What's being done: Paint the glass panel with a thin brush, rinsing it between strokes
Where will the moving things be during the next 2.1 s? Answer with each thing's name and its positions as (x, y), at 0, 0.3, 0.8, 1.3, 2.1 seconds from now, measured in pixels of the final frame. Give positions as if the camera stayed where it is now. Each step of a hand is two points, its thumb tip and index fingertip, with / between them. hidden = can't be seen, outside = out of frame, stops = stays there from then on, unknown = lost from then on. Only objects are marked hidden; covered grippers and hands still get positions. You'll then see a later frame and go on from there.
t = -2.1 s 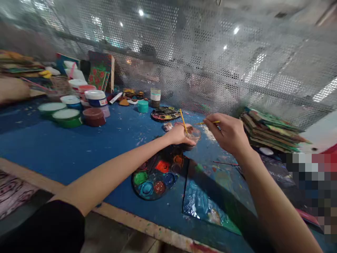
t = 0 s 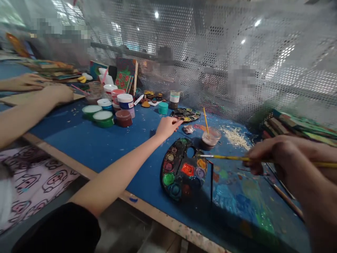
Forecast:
thin yellow paintbrush: (274, 161) (290, 146) (226, 151) (228, 148) (313, 180)
right hand: (276, 140)/(259, 157) (274, 126)/(264, 146) (216, 140)/(223, 155) (216, 139)/(223, 154) (309, 165)/(304, 180)

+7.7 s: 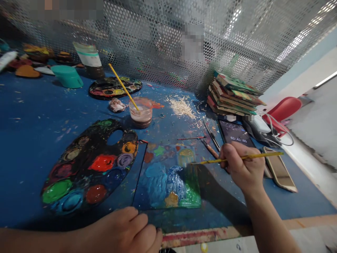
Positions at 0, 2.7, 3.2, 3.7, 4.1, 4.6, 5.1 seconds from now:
thin yellow paintbrush: (237, 159) (229, 164) (241, 150) (226, 141) (197, 104) (146, 96) (131, 76)
right hand: (220, 146)/(223, 167) (214, 152)/(215, 169) (244, 134)/(232, 144) (224, 132)/(220, 137) (203, 87)/(203, 102) (133, 87)/(144, 97) (114, 63)/(134, 75)

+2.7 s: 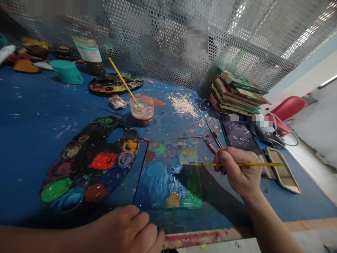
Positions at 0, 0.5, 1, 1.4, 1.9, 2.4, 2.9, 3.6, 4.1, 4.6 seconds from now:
thin yellow paintbrush: (234, 164) (247, 150) (230, 140) (201, 101) (147, 92) (132, 70) (132, 73) (124, 78) (138, 108) (144, 109)
right hand: (218, 152)/(218, 170) (250, 134)/(237, 143) (228, 131)/(224, 136) (209, 83)/(208, 100) (134, 83)/(145, 94) (114, 56)/(136, 69) (115, 62)/(134, 74) (106, 74)/(125, 90) (117, 99)/(131, 105) (135, 112)/(141, 118)

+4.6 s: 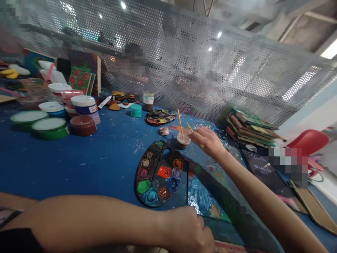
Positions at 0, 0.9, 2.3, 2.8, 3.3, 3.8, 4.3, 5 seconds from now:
thin yellow paintbrush: (196, 136) (196, 138) (240, 148) (240, 149) (244, 146) (235, 141) (224, 151) (229, 147)
left hand: (205, 241)/(199, 243) (200, 239)/(201, 241) (207, 236)/(207, 235) (208, 252)/(207, 242) (207, 246)/(208, 239) (208, 238)/(210, 235) (205, 238)/(211, 235) (206, 238)/(209, 233)
right hand: (191, 137)/(192, 141) (198, 147)/(193, 147) (254, 147)/(247, 146) (252, 148)/(245, 146) (258, 146)/(250, 145) (253, 140)/(243, 143) (229, 155)/(226, 151) (236, 149)/(230, 147)

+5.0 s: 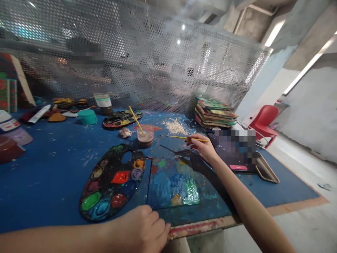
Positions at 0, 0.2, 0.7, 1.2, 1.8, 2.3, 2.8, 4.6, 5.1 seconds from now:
thin yellow paintbrush: (187, 138) (198, 136) (211, 136) (209, 132) (185, 145) (143, 167) (188, 153) (186, 163) (185, 167)
left hand: (163, 237)/(168, 230) (165, 239)/(162, 236) (167, 247)/outside (167, 249)/(159, 252) outside/(163, 250) outside/(174, 245) outside/(165, 249) unknown
right hand: (191, 139)/(189, 138) (207, 129)/(200, 135) (227, 139)/(220, 138) (223, 136)/(215, 135) unknown

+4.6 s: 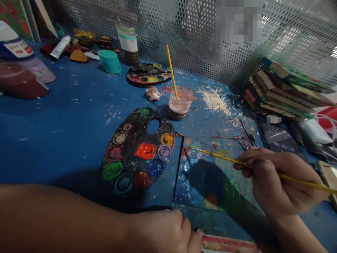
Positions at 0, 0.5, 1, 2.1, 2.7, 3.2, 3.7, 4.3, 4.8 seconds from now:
thin yellow paintbrush: (261, 169) (252, 172) (254, 172) (279, 150) (276, 149) (268, 135) (261, 149) (269, 149) (254, 154)
right hand: (251, 162)/(247, 167) (240, 166)/(236, 168) (239, 166)/(235, 168) (275, 135)/(265, 151) (274, 136)/(267, 152) (277, 128)/(275, 136) (271, 131)/(261, 147) (277, 134)/(264, 148) (258, 139)/(251, 154)

